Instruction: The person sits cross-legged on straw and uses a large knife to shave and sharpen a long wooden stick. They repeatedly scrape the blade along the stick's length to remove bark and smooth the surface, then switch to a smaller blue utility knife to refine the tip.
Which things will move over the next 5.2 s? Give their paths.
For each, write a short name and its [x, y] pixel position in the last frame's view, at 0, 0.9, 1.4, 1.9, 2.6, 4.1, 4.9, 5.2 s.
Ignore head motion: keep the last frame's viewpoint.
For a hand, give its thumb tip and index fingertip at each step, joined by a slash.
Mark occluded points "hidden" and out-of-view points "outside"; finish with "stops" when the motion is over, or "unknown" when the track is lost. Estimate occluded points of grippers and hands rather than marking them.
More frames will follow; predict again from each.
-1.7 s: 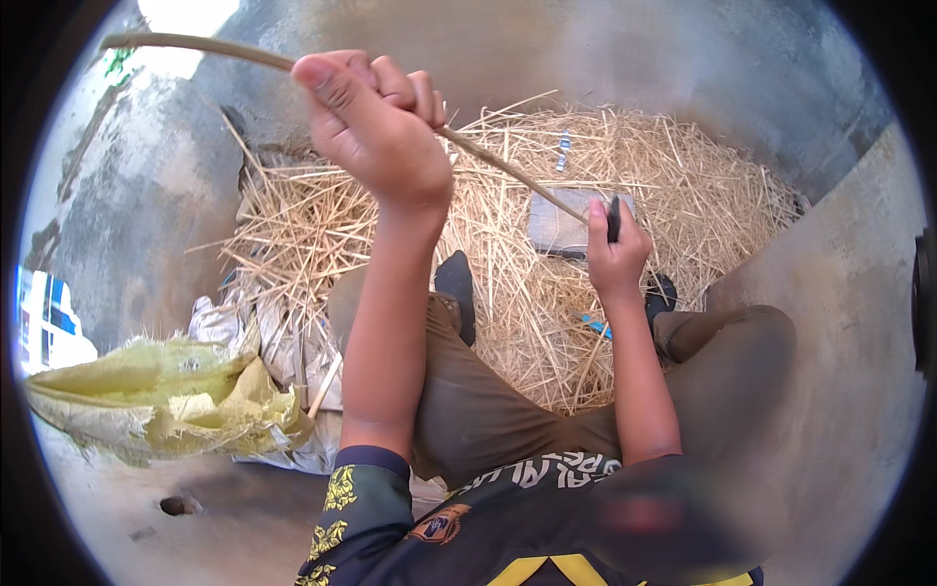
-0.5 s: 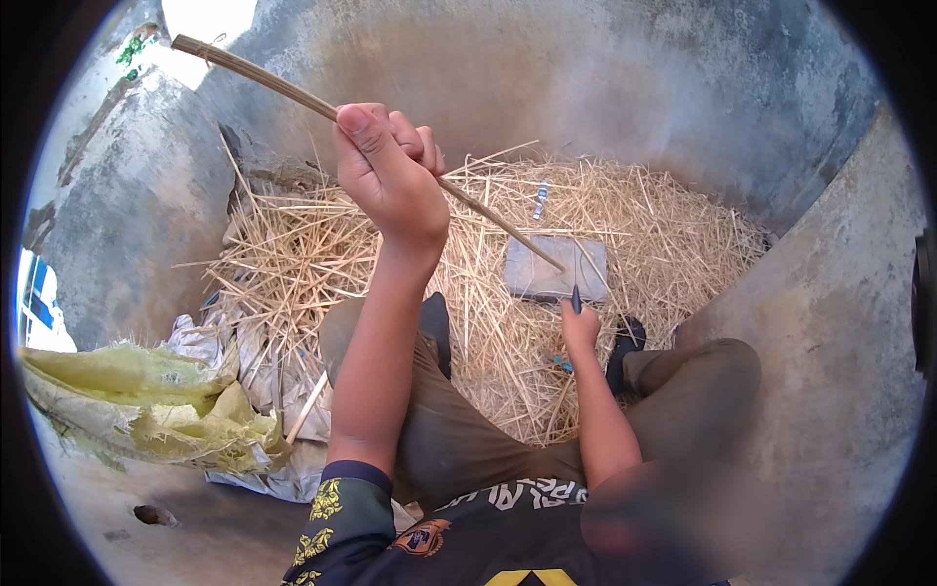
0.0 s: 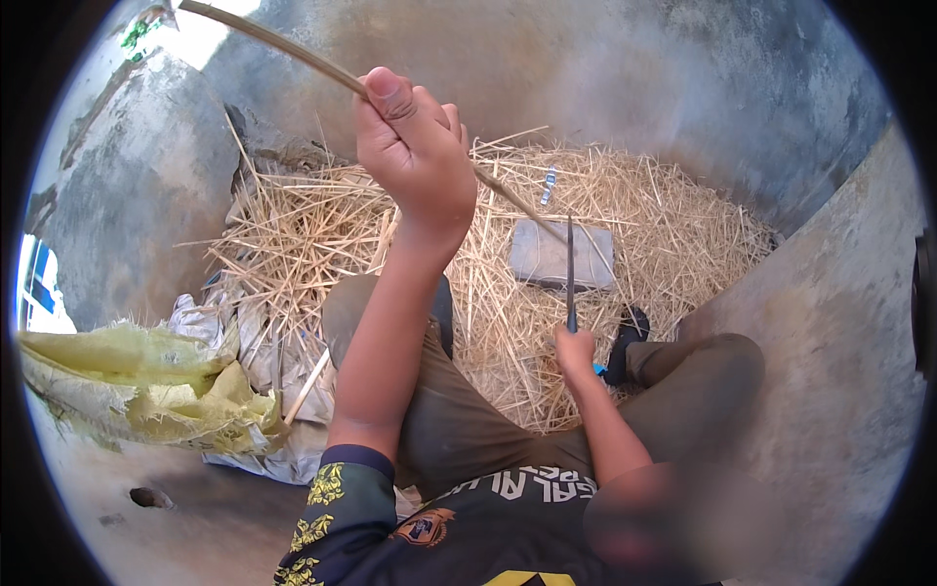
long thin bamboo stick: [483, 177] [578, 154] [586, 157] [582, 152] [580, 124] [595, 142] [589, 142] [534, 131]
large black knife: [571, 281] [615, 219] [617, 222] [709, 210] [598, 214] [758, 144] [744, 180] [629, 206]
left hand: [377, 74]/[421, 106] outside outside outside outside/[605, 19] outside/[621, 16] outside/[547, 55] [412, 16]/[472, 72]
right hand: [559, 317]/[563, 329] [604, 262]/[607, 281] [600, 278]/[606, 292] [639, 254]/[631, 269] [602, 274]/[603, 290] [698, 154]/[695, 185] [678, 211]/[676, 240] [624, 266]/[610, 290]

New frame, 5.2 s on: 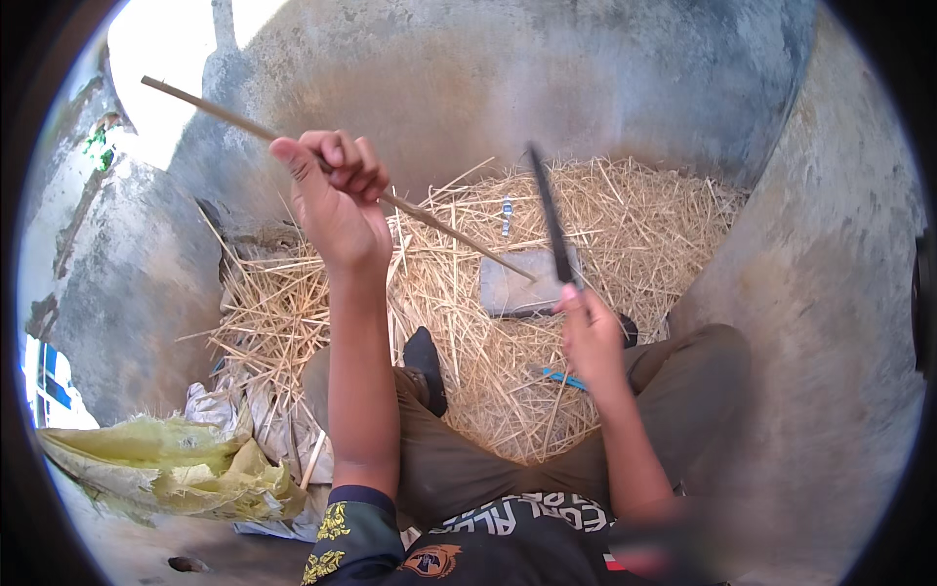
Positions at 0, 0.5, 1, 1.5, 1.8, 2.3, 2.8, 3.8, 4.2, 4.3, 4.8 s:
long thin bamboo stick: [398, 204] [411, 230] [407, 258] [411, 271] [436, 277] [354, 225] [330, 200] [339, 191] [320, 195] [323, 195] [310, 301]
large black knife: [553, 227] [482, 268] [512, 290] [570, 245] [601, 246] [485, 307] [510, 280] [509, 338] [539, 218] [499, 286] [495, 275]
left hand: [260, 150]/[333, 170] [270, 189]/[333, 209] [263, 245]/[328, 252] [300, 208]/[355, 236] [331, 206]/[378, 228] [348, 209]/[393, 227] [342, 208]/[387, 228] [342, 199]/[385, 220] [333, 201]/[373, 222] [329, 203]/[369, 224] [156, 313]/[233, 300]
right hand: [561, 289]/[556, 315] [500, 331]/[504, 352] [508, 330]/[511, 348] [555, 305]/[553, 330] [534, 346]/[531, 356] [516, 352]/[517, 384] [521, 342]/[522, 374] [509, 351]/[519, 375] [498, 324]/[506, 352] stops

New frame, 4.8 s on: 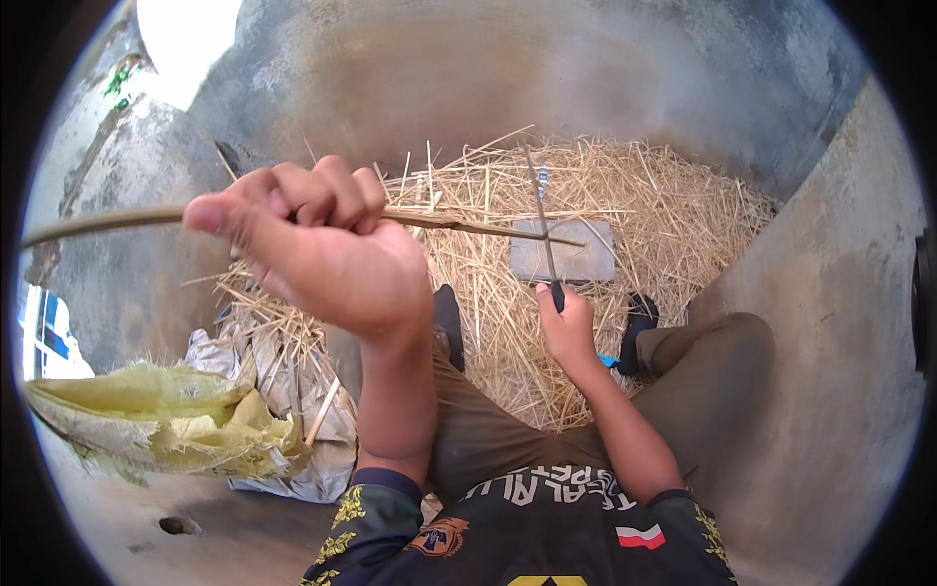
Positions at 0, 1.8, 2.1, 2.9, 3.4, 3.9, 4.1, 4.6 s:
long thin bamboo stick: [401, 218] [419, 188] [430, 193] [445, 196] [437, 193] [433, 193] [423, 192] [433, 192]
large black knife: [545, 234] [560, 246] [638, 201] [604, 198] [593, 289] [559, 266] [588, 193] [578, 208]
left hand: [190, 214]/[295, 210] [276, 136]/[336, 162] [274, 140]/[335, 164] [295, 134]/[356, 164] [286, 131]/[346, 163] [286, 134]/[348, 163] [281, 138]/[342, 167] [285, 133]/[346, 160]
right hand: [542, 289]/[545, 310] [557, 280]/[560, 295] [575, 254]/[572, 272] [589, 263]/[589, 274] [580, 307]/[582, 319] [561, 297]/[566, 309] [567, 259]/[567, 273] [562, 259]/[567, 277]

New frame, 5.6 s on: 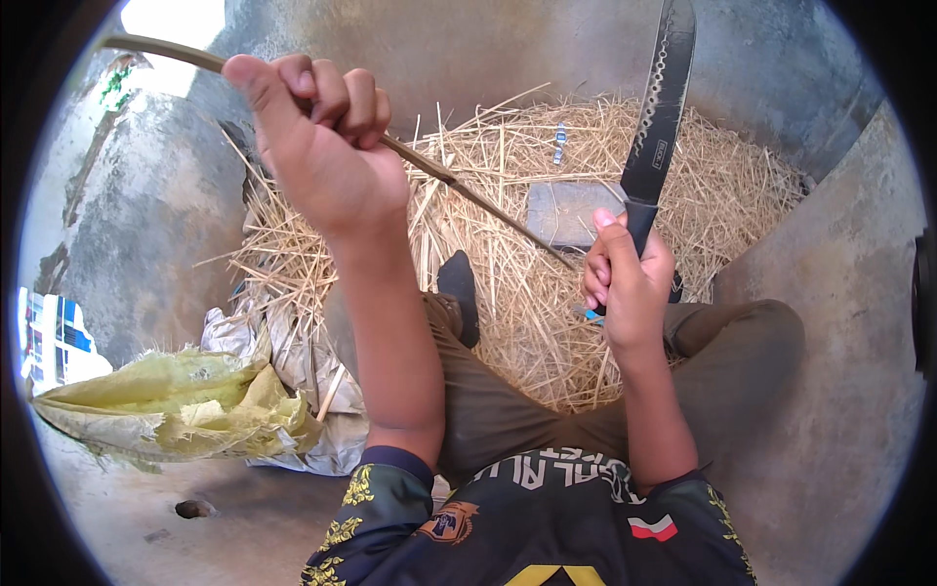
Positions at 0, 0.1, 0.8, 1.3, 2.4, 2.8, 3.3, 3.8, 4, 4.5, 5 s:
long thin bamboo stick: [410, 155] [430, 169] [368, 58] [332, 85] [327, 96] [322, 98] [343, 86] [329, 107] [334, 100] [405, 228] [330, 275]
large black knife: [657, 125] [660, 119] [627, 296] [544, 282] [546, 259] [595, 206] [574, 283] [548, 260] [640, 221] [540, 263] [467, 195]
left hand: [229, 77]/[319, 104] [256, 72]/[339, 108] [381, 70]/[437, 119] [346, 79]/[398, 118] [338, 105]/[395, 139] [330, 102]/[380, 140] [348, 94]/[397, 130] [339, 100]/[389, 132] [343, 104]/[392, 135] [185, 148]/[280, 162] [66, 352]/[132, 336]
right hand: [602, 216]/[614, 248] [613, 214]/[624, 248] [568, 314]/[575, 336] [553, 318]/[561, 336] [561, 314]/[575, 328] [574, 290]/[579, 311] [561, 299]/[572, 312] [562, 301]/[568, 313] [563, 282]/[563, 294] [538, 287]/[543, 301] [504, 289]/[509, 298]

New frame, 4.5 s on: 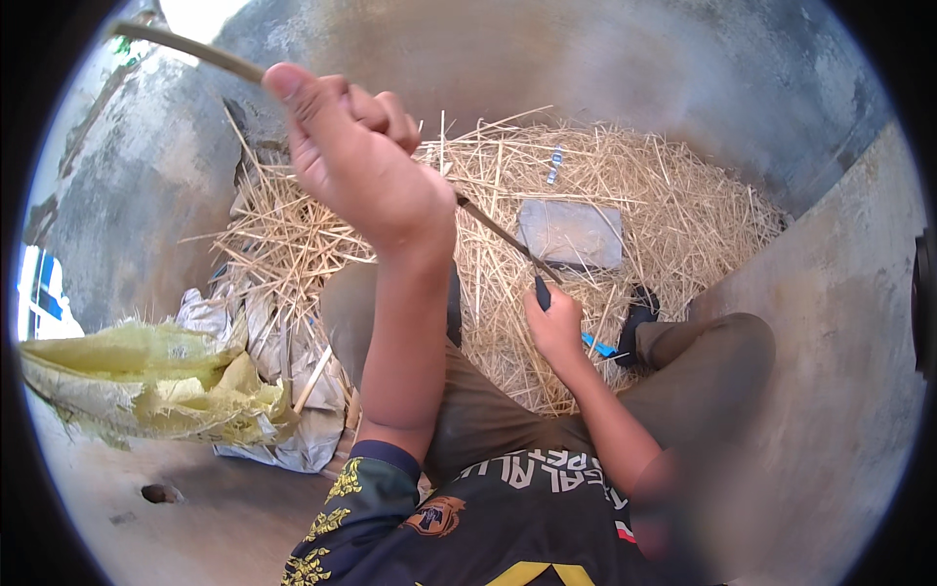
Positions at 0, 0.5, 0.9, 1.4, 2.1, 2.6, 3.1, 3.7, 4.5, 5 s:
long thin bamboo stick: [466, 204] [386, 235] [476, 150] [470, 148] [474, 138] [471, 146] [509, 100] [515, 85] [487, 86] [500, 90]
large black knife: [536, 271] [484, 196] [463, 148] [482, 188] [586, 185] [559, 242] [572, 169] [559, 199] [558, 171] [637, 153]
left hand: [269, 78]/[352, 122] [73, 256]/[172, 248] [323, 81]/[399, 92] [306, 84]/[392, 84] [333, 63]/[397, 97] [338, 74]/[393, 107] outside outside outside outside
right hand: [532, 294]/[534, 308] [509, 287]/[511, 298] [498, 236]/[500, 251] [515, 259]/[514, 268] [574, 229]/[579, 250] [559, 274]/[564, 293] [574, 230]/[577, 241] [577, 229]/[583, 242] [574, 215]/[575, 226] [570, 217]/[573, 228]

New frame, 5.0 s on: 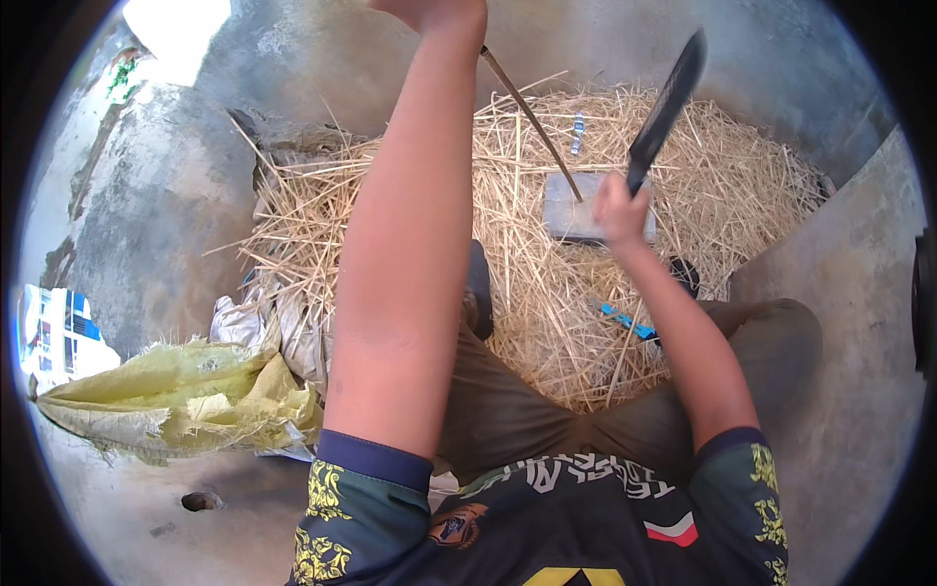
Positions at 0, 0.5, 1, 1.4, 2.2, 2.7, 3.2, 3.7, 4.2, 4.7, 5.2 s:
long thin bamboo stick: [492, 62] [508, 72] [485, 48] [451, 74] [407, 106] [444, 118] [432, 126] [437, 124] [449, 118] stops
large black knife: [663, 117] [591, 202] [586, 212] [630, 99] [623, 82] [540, 220] [573, 203] [600, 200] [576, 231] [591, 216] [592, 217]
left hand: outside outside outside outside [230, 63]/[318, 85] [247, 90]/[343, 103] [241, 94]/[331, 106] [240, 99]/[329, 110] [254, 77]/[342, 97] [252, 74]/[343, 94] [258, 70]/[349, 89]
right hand: [596, 193]/[601, 204] [604, 237]/[613, 246] [593, 246]/[594, 253] [596, 123]/[602, 155] [585, 150]/[598, 184] [540, 240]/[550, 261] [567, 254]/[569, 270] [591, 220]/[594, 240] [582, 245]/[589, 255] [587, 243]/[588, 256] [596, 252]/[604, 261]

